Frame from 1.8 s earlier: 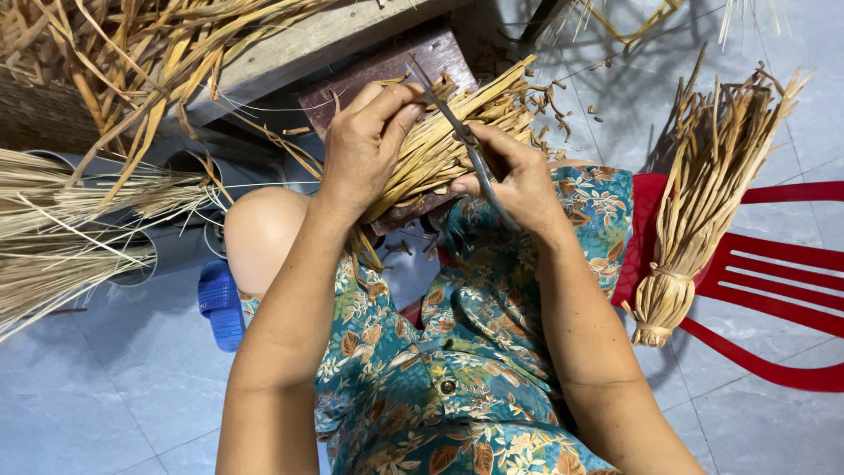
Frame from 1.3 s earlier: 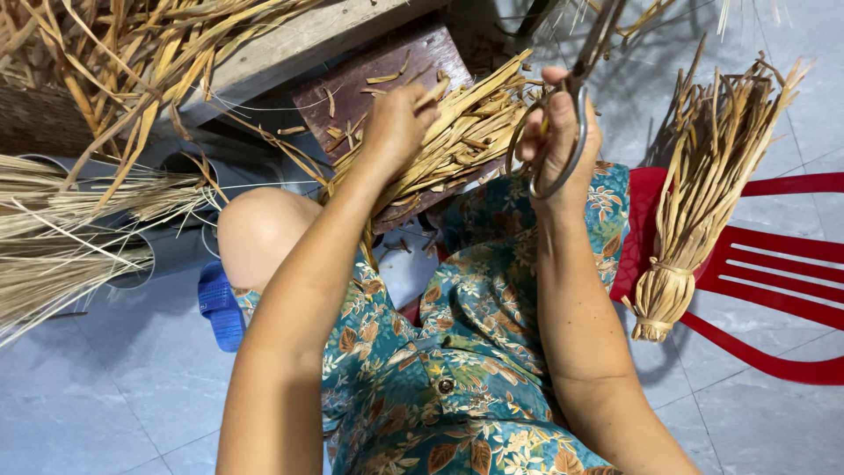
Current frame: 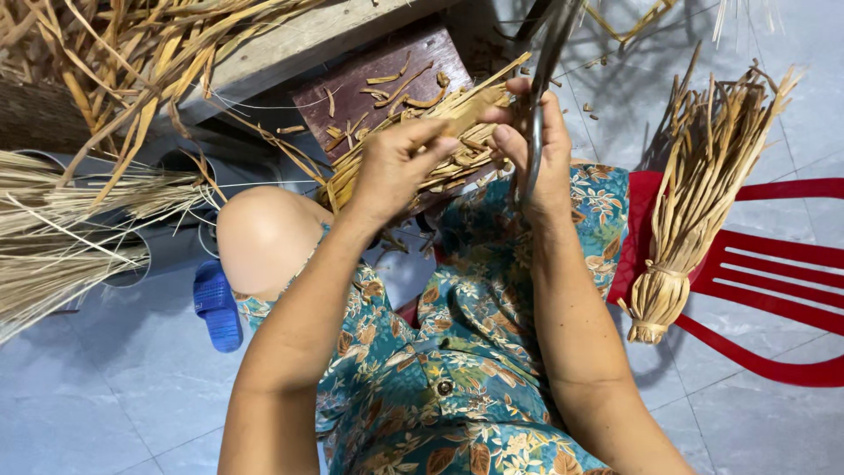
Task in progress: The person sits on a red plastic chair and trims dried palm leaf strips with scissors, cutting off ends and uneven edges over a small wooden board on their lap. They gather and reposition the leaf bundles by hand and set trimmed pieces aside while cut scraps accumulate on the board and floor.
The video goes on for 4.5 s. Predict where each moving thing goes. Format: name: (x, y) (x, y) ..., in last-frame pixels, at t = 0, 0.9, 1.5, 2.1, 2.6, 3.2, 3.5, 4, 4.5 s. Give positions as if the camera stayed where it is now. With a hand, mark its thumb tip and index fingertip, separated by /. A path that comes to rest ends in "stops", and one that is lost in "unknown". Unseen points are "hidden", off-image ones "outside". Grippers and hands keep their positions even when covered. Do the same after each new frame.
large metal scissors: (538, 99) (567, 99) (605, 87) (581, 96) (476, 134) (465, 133) (494, 122) (599, 96) (574, 99)
bunch of dried palm leaf strips: (411, 156) (395, 132) (395, 142) (422, 161) (408, 147) (410, 148) (412, 149) (405, 160) (401, 158)
left hand: (456, 142)/(454, 118) (424, 92)/(422, 92) (427, 112)/(421, 106) (465, 158)/(453, 131) (436, 107)/(433, 102) (442, 108)/(439, 110) (437, 105)/(438, 108) (436, 113)/(429, 106) (432, 126)/(424, 132)
right hand: (493, 132)/(510, 89) (546, 115)/(538, 98) (583, 97)/(573, 84) (515, 119)/(555, 77) (447, 162)/(476, 110) (434, 167)/(460, 122) (470, 142)/(478, 121) (594, 107)/(566, 89) (525, 108)/(546, 90)

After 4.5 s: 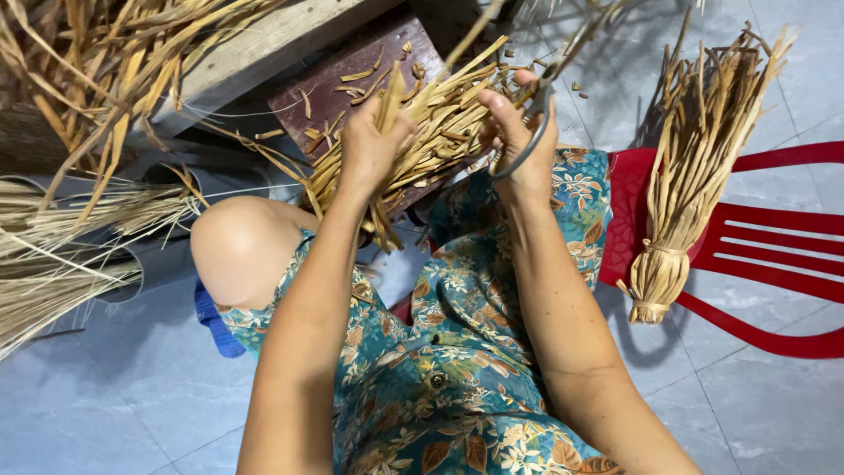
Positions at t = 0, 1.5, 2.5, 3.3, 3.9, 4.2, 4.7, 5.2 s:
large metal scissors: (547, 82) (444, 133) (541, 83) (442, 122) (496, 110) (489, 117) (484, 113) (490, 106)
bunch of dried palm leaf strips: (380, 156) (348, 161) (360, 152) (380, 157) (400, 159) (402, 159) (395, 156) (392, 157)
left hand: (408, 121)/(400, 127) (384, 116)/(386, 110) (388, 109)/(382, 105) (416, 120)/(393, 111) (432, 152)/(426, 136) (424, 149)/(416, 141) (421, 137)/(420, 126) (418, 132)/(412, 118)
right hand: (497, 96)/(519, 75) (430, 173)/(436, 131) (515, 93)/(516, 79) (405, 166)/(426, 124) (444, 142)/(467, 99) (441, 143)/(462, 103) (436, 144)/(460, 101) (444, 140)/(463, 95)

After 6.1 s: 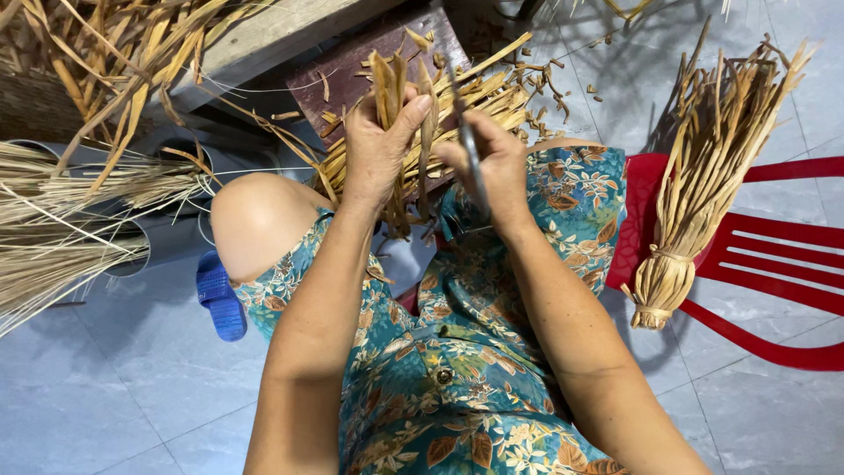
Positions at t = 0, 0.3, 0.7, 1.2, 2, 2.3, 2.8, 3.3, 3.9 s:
large metal scissors: (462, 119) (590, 80) (596, 80) (564, 77) (437, 135) (445, 133) (438, 140) (479, 132) (516, 98)
bunch of dried palm leaf strips: (398, 139) (391, 134) (395, 150) (392, 176) (383, 150) (378, 148) (378, 152) (384, 149) (125, 225)
left hand: (422, 97)/(413, 93) (413, 64)/(399, 70) (420, 102)/(407, 85) (429, 172)/(421, 156) (410, 126)/(405, 114) (398, 117)/(393, 104) (405, 122)/(396, 108) (402, 116)/(397, 103) (32, 235)/(39, 192)
right hand: (439, 142)/(452, 120) (577, 88)/(553, 75) (567, 82)/(563, 69) (509, 88)/(525, 73) (420, 181)/(421, 133) (421, 179)/(440, 121) (415, 181)/(432, 131) (450, 139)/(454, 130) (472, 79)/(465, 82)

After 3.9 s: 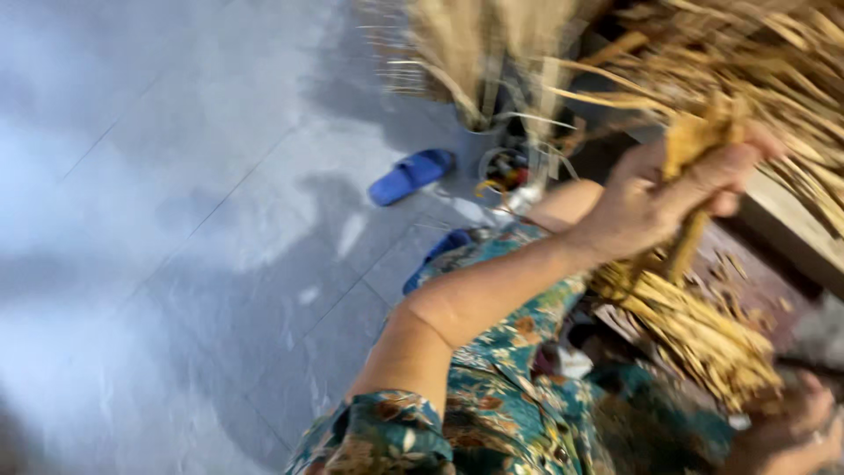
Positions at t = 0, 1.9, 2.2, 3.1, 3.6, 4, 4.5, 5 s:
large metal scissors: (824, 429) hidden hidden outside outside outside outside outside
bunch of dried palm leaf strips: (686, 191) (604, 139) (649, 195) hidden hidden hidden hidden hidden
bunch of dried palm leaf strips: hidden hidden hidden (675, 310) (704, 308) (721, 329) (714, 300) (671, 292)
left hand: (732, 166)/(768, 160) (807, 154)/(839, 86) outside (709, 350)/(732, 340) (750, 349)/(748, 333) (752, 374)/(754, 361) (773, 319)/(761, 305) (708, 323)/(713, 306)
right hand: (820, 380)/(797, 368) (816, 297)/(774, 298) outside outside outside (841, 432)/outside outside outside

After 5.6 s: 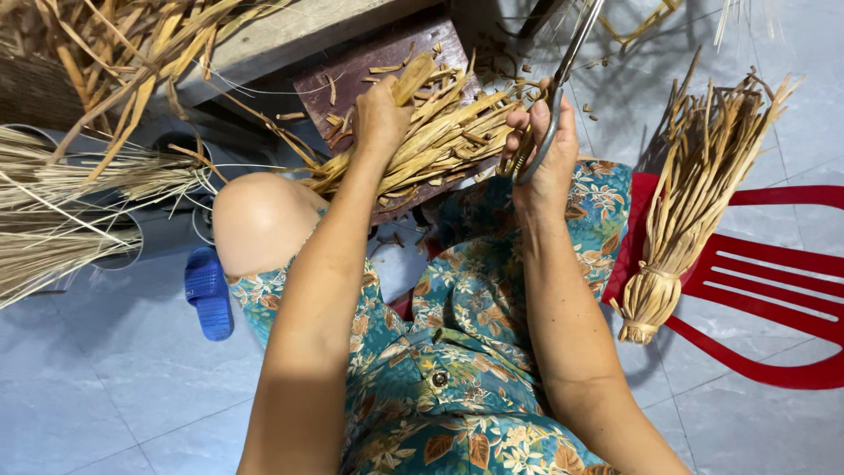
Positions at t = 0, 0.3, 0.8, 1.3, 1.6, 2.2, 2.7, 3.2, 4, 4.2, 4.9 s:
large metal scissors: (553, 90) (545, 91) (536, 90) (538, 86) (515, 87) (506, 97) (406, 192) (492, 126) (474, 139) (493, 112) (508, 99)
bunch of dried palm leaf strips: (380, 125) (379, 138) (371, 129) (380, 132) (390, 123) (401, 139) (390, 147) (355, 138) (371, 142) (370, 137) (463, 163)
left hand: (412, 101)/(405, 82) (409, 125)/(402, 102) (395, 104)/(388, 87) (397, 118)/(399, 102) (421, 108)/(412, 92) (424, 123)/(432, 113) (422, 137)/(425, 138) (383, 116)/(381, 107) (403, 131)/(403, 126) (393, 115)/(396, 107) (470, 213)/(434, 178)
right hand: (542, 104)/(545, 84) (532, 105)/(536, 86) (517, 106)/(525, 86) (519, 107)/(527, 88) (496, 112)/(501, 96) (459, 145)/(482, 102) (421, 208)/(403, 177) (465, 162)/(475, 119) (449, 169)/(458, 140) (460, 151)/(474, 123) (462, 155)/(471, 108)

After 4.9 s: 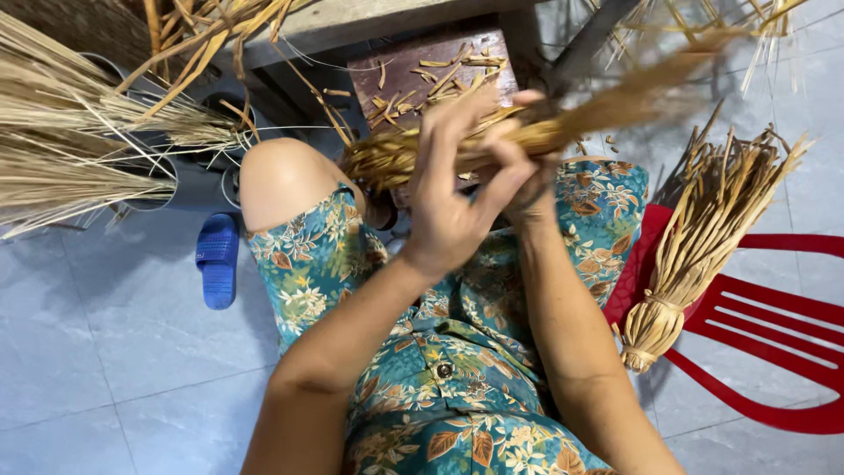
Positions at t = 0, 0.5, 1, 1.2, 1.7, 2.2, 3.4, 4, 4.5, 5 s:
large metal scissors: (554, 92) (533, 213) (460, 248) (530, 177) (486, 138) (475, 148) (511, 134) (569, 123) (476, 165) (458, 157)
bunch of dried palm leaf strips: (508, 139) (461, 238) (368, 177) (358, 166) (366, 173) (379, 177) (368, 186) (354, 172) (340, 162) (347, 173)
left hand: (516, 173)/(487, 135) (383, 125)/(396, 101) (370, 47)/(402, 28) (375, 72)/(398, 61) (399, 94)/(422, 105) (411, 100)/(416, 135) (409, 146)/(431, 140) (378, 126)/(406, 117) (336, 103)/(375, 91) (355, 131)/(392, 125)
right hand: (503, 139)/(517, 98) (465, 265)/(485, 209) (454, 267)/(455, 229) (508, 217)/(527, 171) (472, 185)/(482, 128) (465, 197)/(480, 137) (498, 171)/(494, 127) (557, 136)/(548, 119) (482, 172)/(454, 173) (484, 159)/(435, 169)

